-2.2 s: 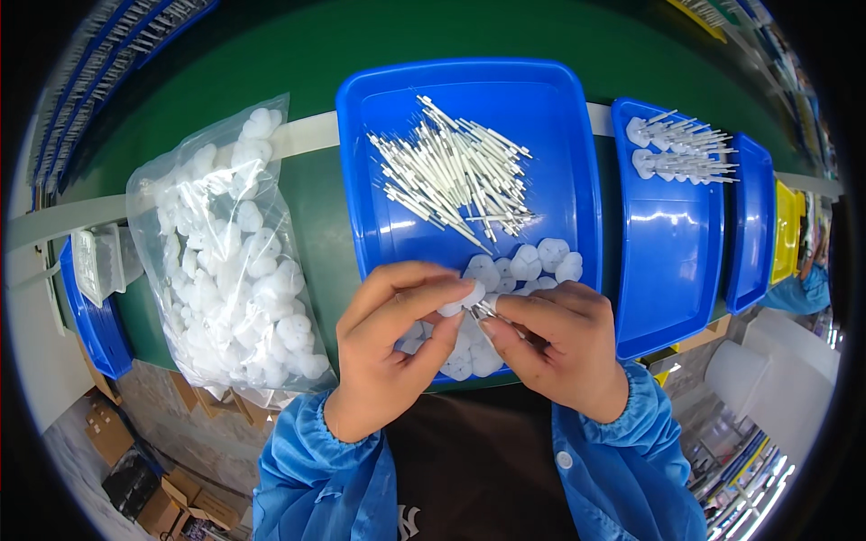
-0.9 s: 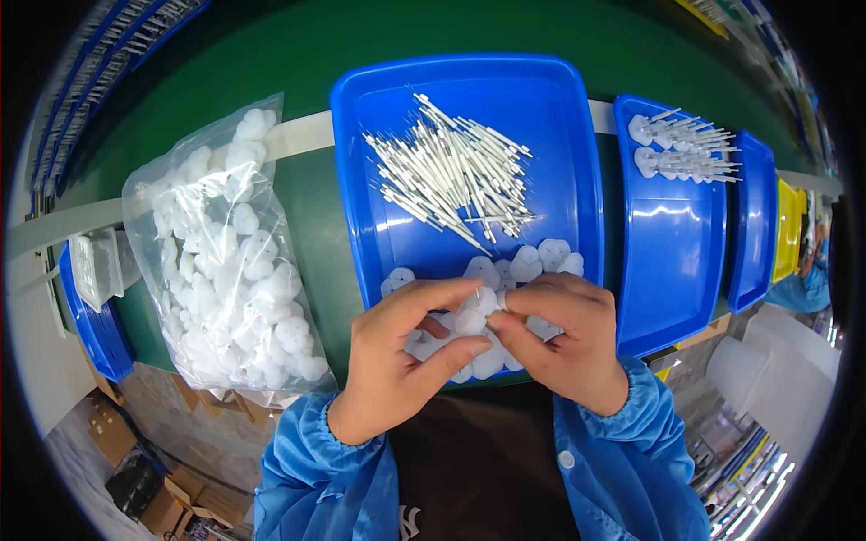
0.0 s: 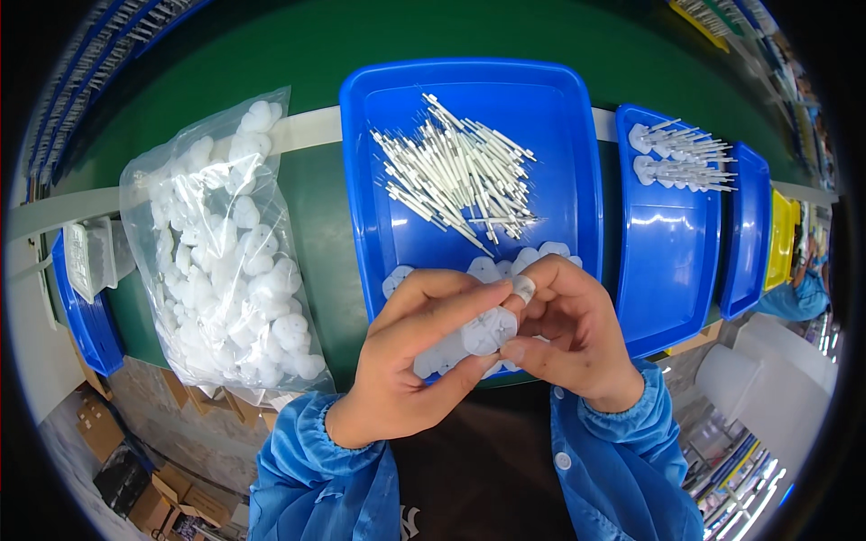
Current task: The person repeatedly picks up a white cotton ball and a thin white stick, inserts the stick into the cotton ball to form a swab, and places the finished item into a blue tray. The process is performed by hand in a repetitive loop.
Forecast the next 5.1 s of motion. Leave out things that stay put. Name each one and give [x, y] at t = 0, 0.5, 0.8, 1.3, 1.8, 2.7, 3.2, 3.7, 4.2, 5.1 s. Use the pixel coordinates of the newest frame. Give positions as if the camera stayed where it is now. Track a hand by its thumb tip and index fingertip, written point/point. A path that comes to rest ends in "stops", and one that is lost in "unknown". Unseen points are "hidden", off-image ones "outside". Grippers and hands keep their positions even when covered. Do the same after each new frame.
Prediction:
white plastic cap: [489, 330] [439, 322] [419, 321] [475, 299] [457, 283] [459, 290] [466, 298] [465, 296] [487, 297] [507, 325]
thin white stick: hidden hidden [390, 402] [473, 367] [482, 329] [462, 333] [479, 341] [490, 335] [515, 334] [446, 274]
thin white stick: hidden hidden [421, 393] [501, 358] [491, 333] [466, 336] [486, 349] [496, 332] [520, 330] [453, 276]
thin white stick: hidden hidden [521, 230] [520, 316] [523, 314] [512, 324] [493, 308] [489, 299] [539, 311] [471, 261]
left hand: [478, 359]/[502, 290] [445, 352]/[458, 299] [422, 327]/[435, 279] [457, 322]/[489, 262] [440, 312]/[457, 256] [436, 308]/[462, 272] [437, 318]/[466, 277] [438, 323]/[465, 281] [476, 337]/[480, 266] [482, 355]/[524, 289]
right hand: [507, 346]/[512, 304] [541, 254]/[545, 243] [529, 238]/[534, 235] [511, 326]/[521, 306] [508, 327]/[513, 304] [495, 332]/[501, 313] [485, 325]/[497, 314] [479, 315]/[496, 310] [498, 316]/[510, 302] [521, 330]/[524, 299]

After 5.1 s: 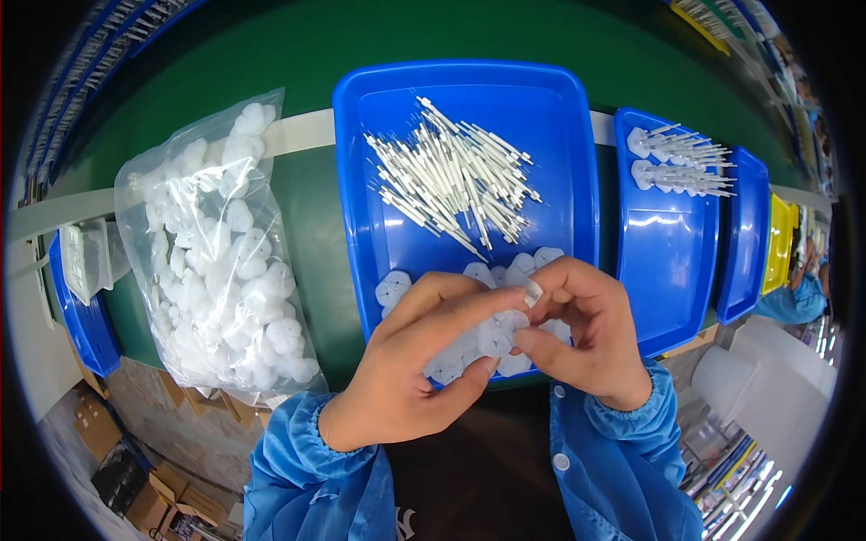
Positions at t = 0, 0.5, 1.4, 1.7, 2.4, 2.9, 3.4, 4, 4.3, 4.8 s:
white plastic cap: [501, 333] [423, 284] [437, 261] [660, 229] [701, 205] stops
white plastic cap: hidden hidden hidden [401, 288] [406, 279] [406, 299] [445, 284] stops
thin white stick: [439, 283] [404, 252] [653, 244] [692, 244] [735, 222] hidden hidden hidden hidden hidden
thin white stick: [445, 285] [411, 257] [655, 241] [694, 239] [735, 217] hidden hidden hidden hidden hidden
thin white stick: [464, 271] [429, 245] [659, 232] [695, 231] [736, 211] hidden hidden hidden hidden hidden
thin white stick: hidden hidden hidden hidden hidden [501, 156] [489, 314] [493, 308] [477, 301] [466, 286]
left hand: [476, 362]/[518, 297] [368, 321]/[369, 237] [414, 272]/[425, 237] [390, 299]/[403, 269] [392, 310]/[394, 295] [402, 312]/[405, 275] [438, 316]/[441, 268] [437, 310]/[450, 262] [435, 303]/[442, 266] [443, 299]/[448, 265]
right hand: [514, 337]/[518, 307] [460, 292]/[450, 275] [461, 266]/[455, 249] [656, 242]/[664, 237] [594, 243]/[602, 230] [525, 169]/[529, 156] [497, 331]/[506, 305] [482, 318]/[497, 295] [468, 320]/[483, 299] [470, 291]/[486, 281]

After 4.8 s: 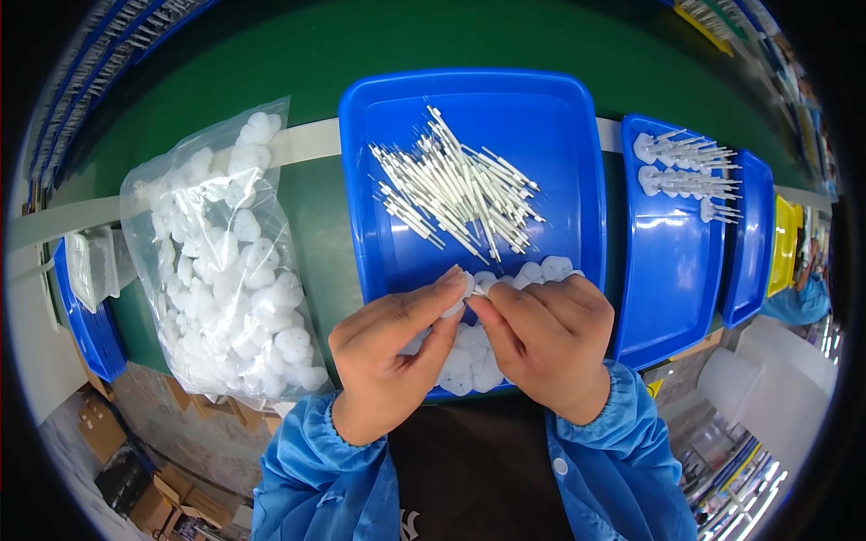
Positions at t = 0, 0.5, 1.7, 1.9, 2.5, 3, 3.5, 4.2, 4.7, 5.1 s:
white plastic cap: [457, 295] [468, 304] [445, 335] [439, 321] [468, 296] [456, 287] [450, 282] [455, 290] [470, 291] [489, 310]
thin white stick: [475, 296] [490, 305] [464, 398] [457, 368] [495, 356] [478, 338] [470, 319] [477, 328] hidden hidden
thin white stick: hidden hidden [497, 158] [509, 184] [519, 318] [502, 308] [491, 300] [473, 293] [519, 315] [510, 333]
left hand: [451, 309]/[457, 276] [470, 336]/[460, 282] [456, 355]/[455, 313] [439, 335]/[442, 296] [462, 317]/[475, 267] [452, 307]/[458, 258] [443, 307]/[452, 261] [442, 311]/[460, 273] [465, 327]/[463, 271] [478, 337]/[492, 282]
right hand: [478, 301]/[495, 291] [480, 315]/[499, 299] [526, 176]/[525, 156] [530, 191]/[526, 170] [512, 318]/[521, 301] [509, 323]/[513, 301] [505, 315]/[501, 296] [475, 307]/[490, 293] [484, 311]/[498, 297] [500, 328]/[511, 271]

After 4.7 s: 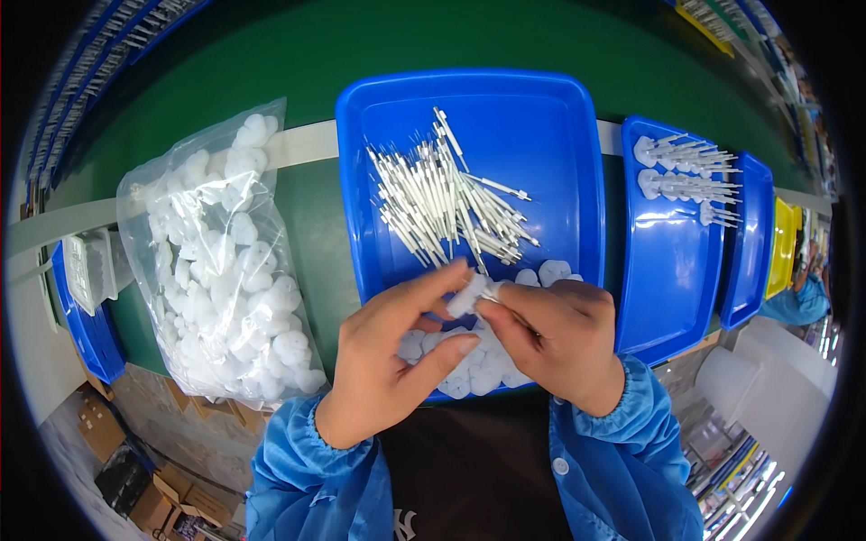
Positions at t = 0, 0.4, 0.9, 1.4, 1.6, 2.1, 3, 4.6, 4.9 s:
white plastic cap: [468, 295] [488, 315] [493, 329] [458, 347] [428, 336] [475, 304] [472, 300] [494, 334] [494, 339]
thin white stick: hidden hidden hidden [458, 394] [412, 398] [482, 362] [481, 349] hidden hidden
thin white stick: [517, 319] [508, 337] [495, 362] [481, 388] [450, 394] [515, 358] [488, 355] hidden hidden
thin white stick: [499, 187] [499, 187] [499, 187] [499, 187] [527, 194] [528, 325] [488, 312] hidden hidden
left hand: [464, 331]/[461, 276] [476, 341]/[490, 287] [477, 346]/[502, 296] [458, 353]/[470, 306] [434, 336]/[441, 289] [461, 328]/[482, 264] [440, 321]/[470, 281] [474, 352]/[501, 292] [469, 355]/[505, 296]
right hand: [483, 315]/[497, 301] [498, 332]/[510, 276] [501, 337]/[507, 282] [527, 183]/[522, 164] [538, 201]/[532, 183] [511, 327]/[520, 309] [484, 328]/[493, 316] [511, 331]/[511, 298] [515, 342]/[514, 310]

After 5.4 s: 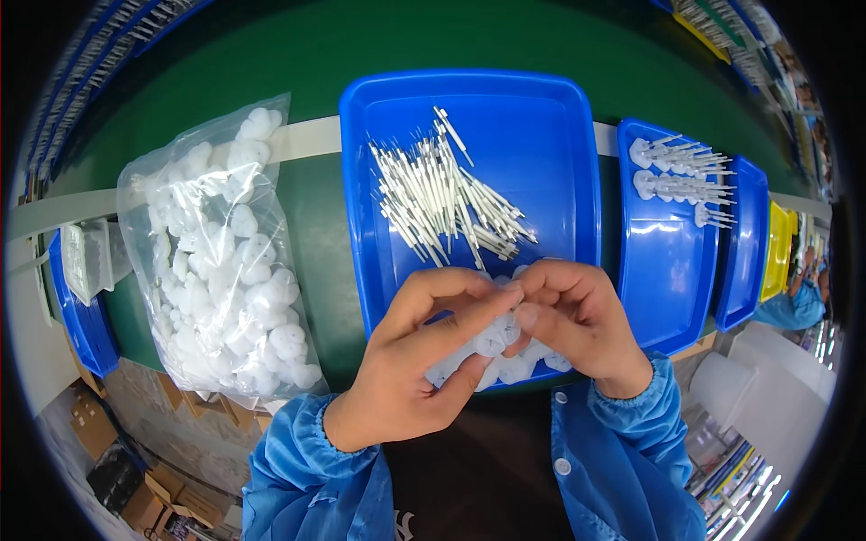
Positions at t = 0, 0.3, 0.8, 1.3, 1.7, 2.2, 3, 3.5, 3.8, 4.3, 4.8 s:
white plastic cap: [497, 333] [534, 227] [542, 180] [548, 182] [686, 226] [704, 206] stops
white plastic cap: hidden hidden [477, 291] [477, 291] [477, 291] [477, 291] [464, 280] [445, 202] [465, 205] [452, 202] [450, 211]
thin white stick: hidden hidden hidden hidden hidden hidden [470, 135] [560, 199] [521, 238] [530, 236] [492, 231]
left hand: [471, 357]/[513, 296] [450, 287]/[500, 205] [487, 186]/[527, 148] [512, 171]/[530, 151] [434, 271]/[453, 236] [441, 278]/[450, 256] [460, 296]/[472, 271] [445, 225]/[452, 181] [460, 228]/[467, 173] [446, 233]/[451, 178] [449, 242]/[455, 193]
right hand: [514, 315]/[506, 305] [549, 245]/[552, 225] [546, 195]/[558, 175] [550, 196]/[556, 181] [679, 244]/[686, 247] [582, 222]/[589, 208] [495, 146]/[493, 125] [544, 218]/[548, 196] [502, 240]/[514, 218] [512, 237]/[512, 220] [486, 252]/[499, 230]

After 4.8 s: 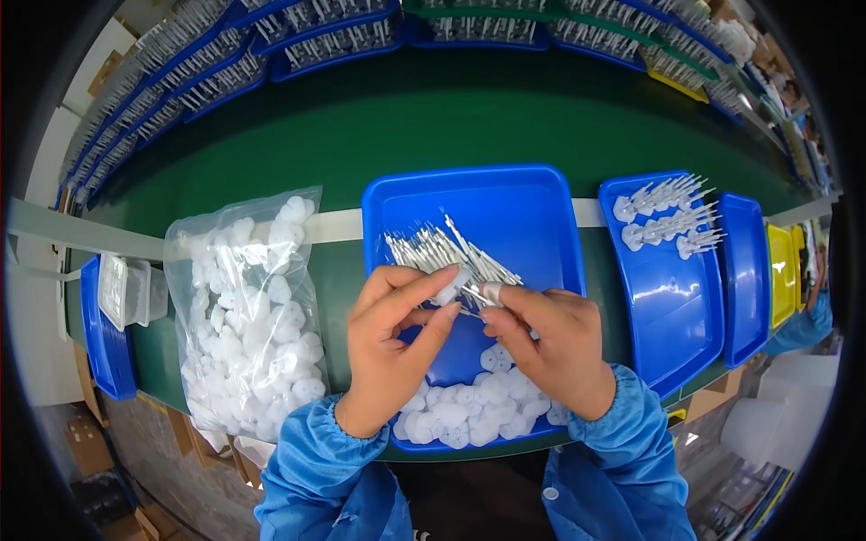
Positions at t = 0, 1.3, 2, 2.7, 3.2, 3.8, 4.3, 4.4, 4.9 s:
white plastic cap: [451, 285] [473, 308] [491, 317] [429, 271] [455, 287] [463, 290] [467, 293] stops
thin white stick: [486, 300] [505, 306] [479, 305] [453, 304] [478, 332] [482, 327] [480, 320] [479, 318] hidden
thin white stick: hidden hidden hidden [478, 229] [499, 307] [486, 297] [480, 295] [480, 295] [502, 299]
left hand: [451, 311]/[453, 270] [476, 334]/[462, 283] [479, 342]/[491, 304] [435, 284]/[435, 240] [450, 303]/[453, 263] [454, 306]/[467, 270] [451, 315]/[467, 282] [451, 316]/[466, 283] [474, 323]/[461, 266]
right hand: [482, 318]/[491, 299] [490, 315]/[496, 285] [497, 325]/[504, 294] [473, 242]/[484, 234] [486, 309]/[492, 290] [481, 311]/[489, 301] [480, 307]/[488, 298] [480, 307]/[487, 300] [484, 305]/[491, 277]

